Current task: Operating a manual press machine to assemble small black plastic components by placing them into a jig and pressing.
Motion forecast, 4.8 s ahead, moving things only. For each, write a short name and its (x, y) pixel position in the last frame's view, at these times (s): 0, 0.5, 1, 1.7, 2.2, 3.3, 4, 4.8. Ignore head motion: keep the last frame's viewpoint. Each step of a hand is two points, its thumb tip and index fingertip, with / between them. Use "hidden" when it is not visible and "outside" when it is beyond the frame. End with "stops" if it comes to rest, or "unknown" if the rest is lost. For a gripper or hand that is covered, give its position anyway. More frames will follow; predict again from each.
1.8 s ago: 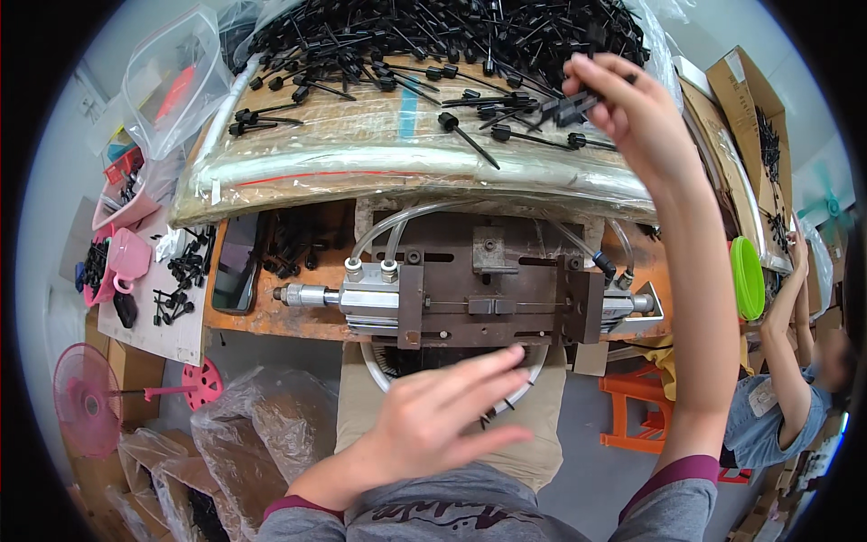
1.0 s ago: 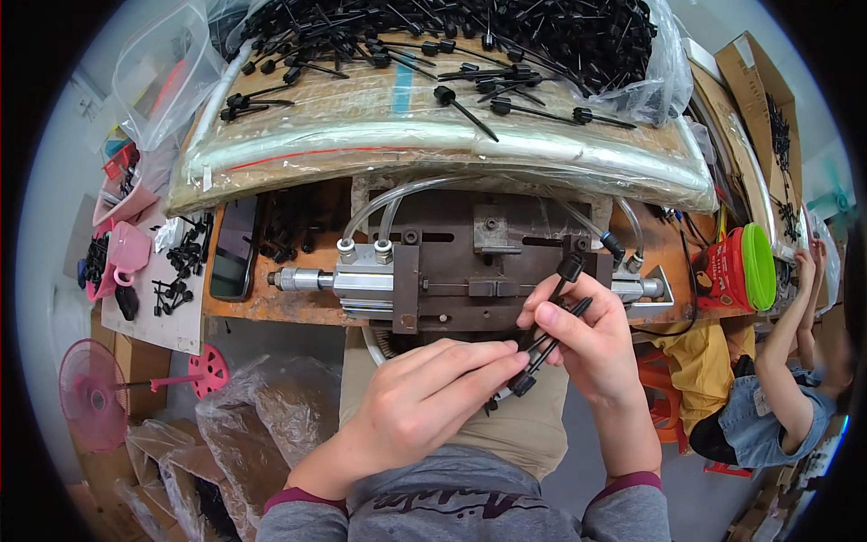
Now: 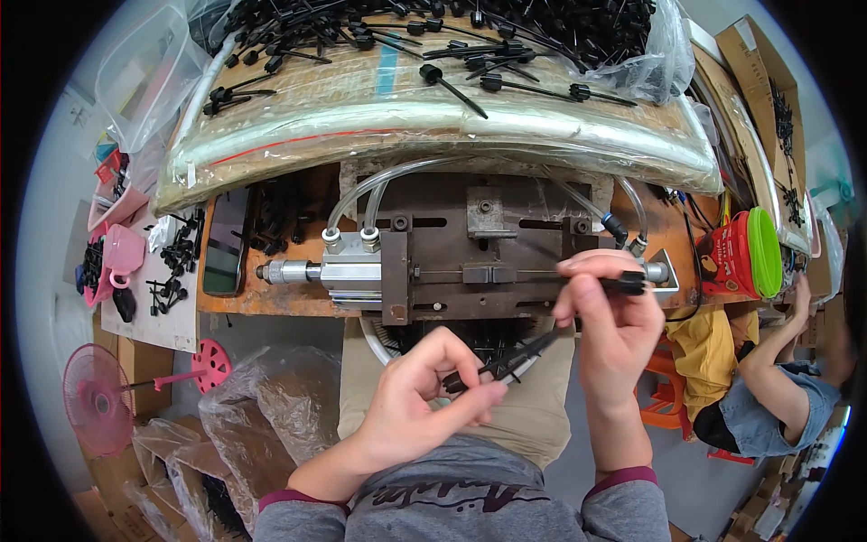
first bunch of black plastic pins: (542, 339) (517, 367) (606, 301) (569, 327) hidden hidden hidden hidden
black plastic pin with round head: hidden (471, 402) (494, 267) (494, 262) hidden hidden hidden hidden
black plastic pin with round head: hidden hidden hidden hidden (425, 345) (460, 389) (461, 391) (494, 261)
black plastic pin with round head: hidden hidden hidden hidden (378, 371) (380, 330) (388, 338) (421, 360)
left hand: (487, 390)/(485, 355) (505, 410)/(501, 370) (476, 349)/(490, 321) (481, 343)/(490, 322) (426, 364)/(452, 373) (431, 333)/(469, 342) (434, 346)/(474, 357) (461, 423)/(449, 313)
right hand: (570, 283)/(574, 267) (517, 360)/(505, 331) (571, 348)/(586, 307) (552, 355)/(570, 333) (502, 347)/(495, 320) (468, 445)/(463, 423) (469, 442)/(466, 422) (498, 341)/(496, 322)

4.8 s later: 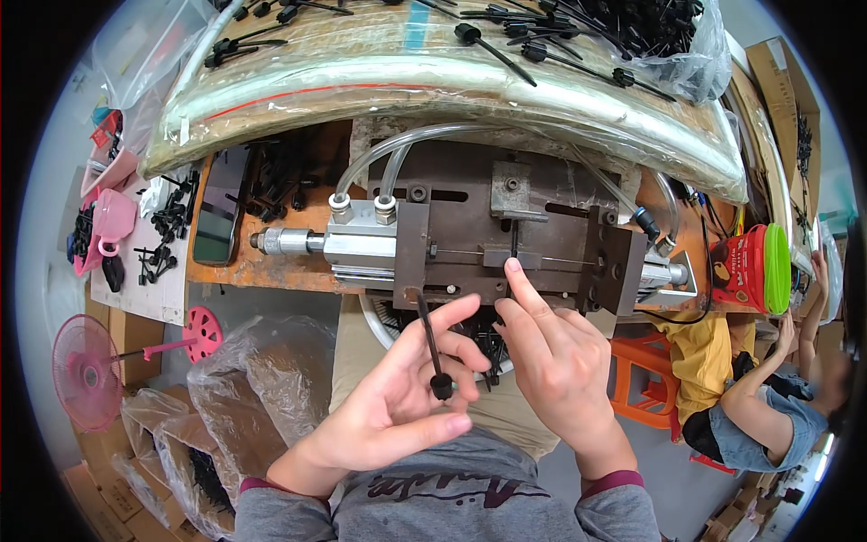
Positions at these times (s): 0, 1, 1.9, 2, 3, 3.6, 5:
black plastic pin with round head: (433, 350) (517, 365) (534, 362) (534, 362) (526, 361) (517, 309) hidden
left hand: (475, 423)/(466, 298) (477, 435)/(500, 415) (483, 432)/(499, 416) (483, 434)/(499, 416) (481, 430)/(495, 410) (496, 376)/(502, 351) (488, 414)/(501, 398)
right hand: (511, 331)/(513, 311) (540, 333)/(507, 327) (570, 327)/(540, 327) (570, 327)/(540, 327) (551, 341)/(526, 336) (533, 341)/(536, 329) (468, 403)/(469, 424)

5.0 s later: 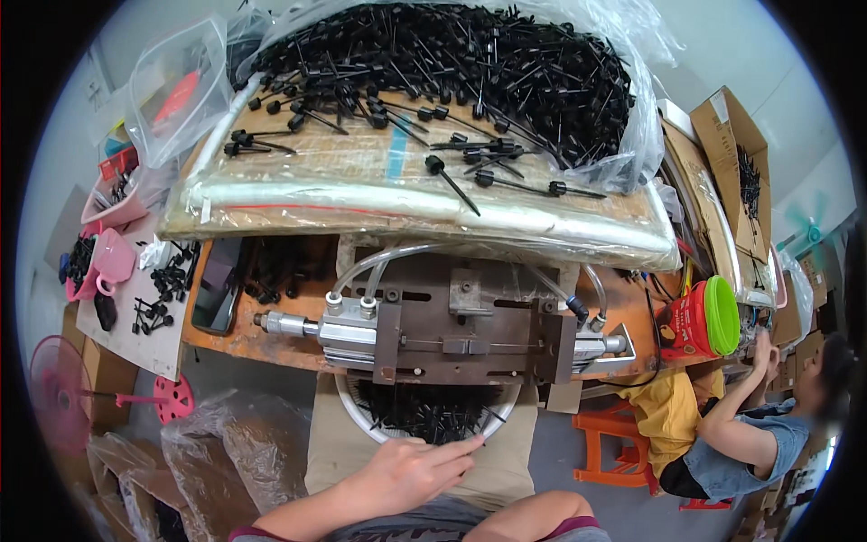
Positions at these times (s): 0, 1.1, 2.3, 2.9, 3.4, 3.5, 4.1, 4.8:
second bunch of black plastic pins: (490, 153) (481, 155) (516, 390) (573, 409) (560, 405) (555, 405) (558, 412) (557, 442)
black plastic pin with round head: hidden hidden (475, 391) (466, 335) (468, 333) (468, 342) hidden hidden
black plastic pin with round head: hidden hidden hidden hidden hidden hidden (468, 357) (468, 334)
left hand: (453, 475)/(463, 461) (444, 460)/(465, 432) (467, 447)/(471, 418) (462, 403)/(463, 385) (463, 406)/(465, 385) (471, 418)/(474, 391) (461, 423)/(467, 396) (464, 402)/(465, 384)
right hand: (434, 463)/(435, 474) (503, 175)/(504, 154) (502, 372)/(503, 369) (535, 394)/(565, 385) (560, 404)/(549, 395) (558, 404)/(545, 396) (561, 416)/(545, 406) (530, 416)/(549, 413)

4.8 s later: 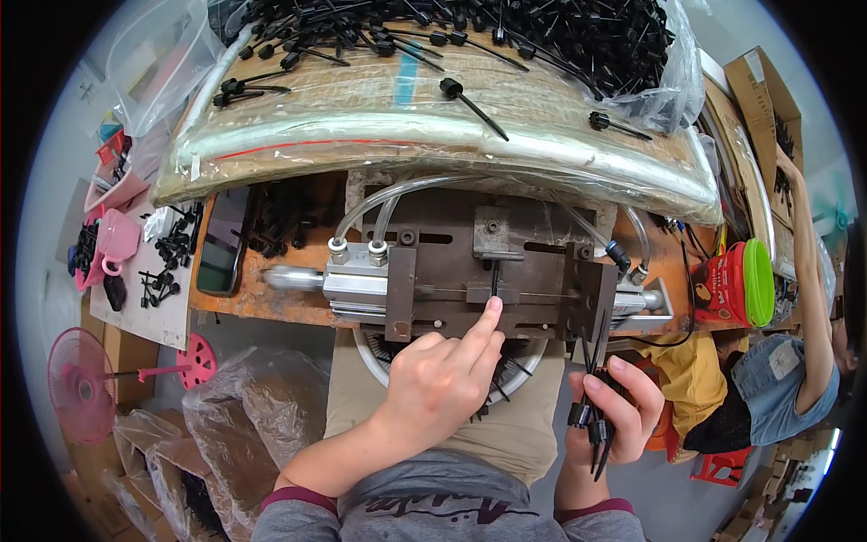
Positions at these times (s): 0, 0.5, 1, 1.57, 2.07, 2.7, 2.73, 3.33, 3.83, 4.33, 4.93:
second bunch of black plastic pins: (593, 413) (546, 410) (564, 403) (559, 409) (541, 406) (592, 400) (592, 400) (563, 385) hidden hidden hidden
black plastic pin with round head: hidden (545, 366) (496, 292) (495, 281) (491, 321) hidden hidden hidden hidden hidden hidden
black plastic pin with round head: hidden hidden hidden hidden hidden (496, 281) (496, 282) (494, 308) hidden hidden hidden
black plastic pin with round head: hidden hidden hidden hidden hidden hidden hidden hidden (590, 367) (562, 376) (490, 291)
left hand: (490, 358)/(492, 339) (512, 419)/(517, 397) (478, 366)/(470, 361) (485, 359)/(477, 359) (516, 430)/(530, 403) (479, 360)/(492, 337) (480, 360)/(492, 337) (509, 434)/(541, 415) (482, 365)/(489, 343) (487, 368)/(493, 345) (477, 369)/(486, 348)
right hand: (563, 379)/(586, 379) (532, 390)/(539, 375) (542, 375)/(552, 361) (550, 382)/(555, 367) (533, 379)/(536, 365) (628, 387)/(588, 390) (630, 385)/(588, 392) (568, 365)/(535, 373) (615, 351)/(557, 379) (553, 374)/(542, 370) (542, 366)/(536, 346)

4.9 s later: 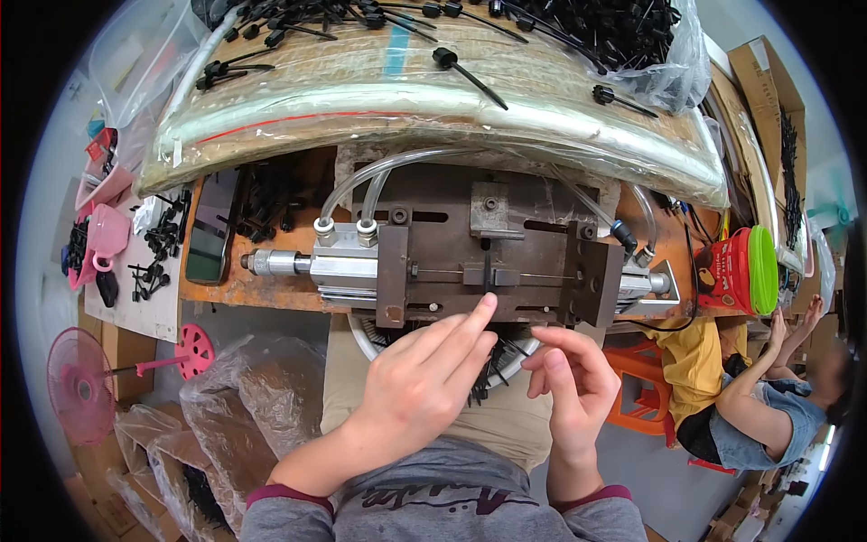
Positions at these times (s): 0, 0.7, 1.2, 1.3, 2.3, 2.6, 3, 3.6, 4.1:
large handful of black plastic pins: hidden hidden hidden hidden hidden outside (342, 7) (360, 19) (453, 30)
left hand: (475, 356)/(484, 335) (430, 393)/(429, 380) (424, 393)/(422, 389) (430, 396)/(427, 392) (447, 420)/(452, 405) (417, 391)/(428, 380) (388, 412)/(396, 399) (391, 403)/(403, 388) (434, 420)/(455, 410)
right hand: (543, 353)/(537, 332) (510, 385)/(520, 351) (455, 402)/(467, 333) (457, 401)/(470, 333) (472, 389)/(482, 325) (433, 226)/(446, 198) (298, 14)/outside (366, 31)/outside (480, 45)/(460, 4)

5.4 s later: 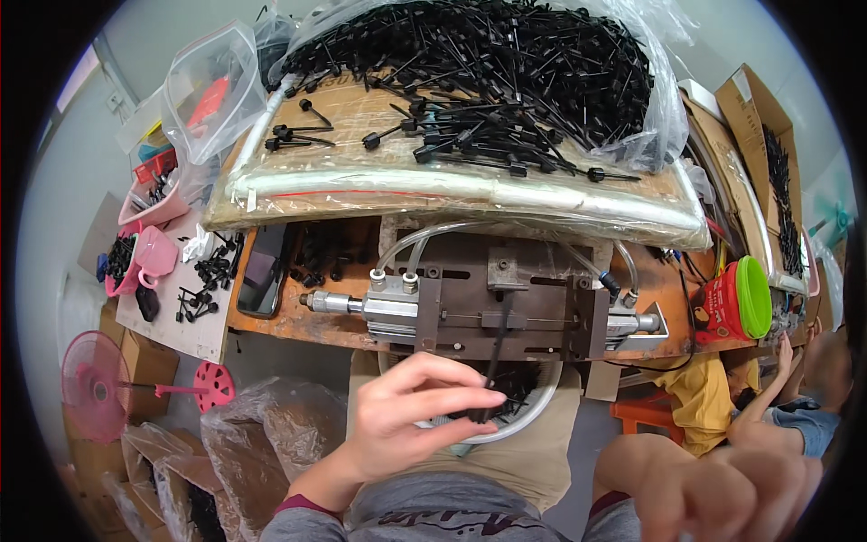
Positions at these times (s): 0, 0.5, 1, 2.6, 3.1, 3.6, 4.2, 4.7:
black plastic pin with round head: (496, 352) (503, 326) (514, 312) hidden hidden hidden hidden hidden
small bunch of black plastic pins: hidden hidden hidden hidden hidden hidden (531, 99) (581, 97)
left hand: (487, 422)/(500, 393) (498, 392)/(509, 361) (505, 379)/(508, 361) (523, 120)/(497, 99) (466, 135)/(462, 106) (502, 388)/(508, 364) (502, 379)/(505, 362) (501, 379)/(504, 364)

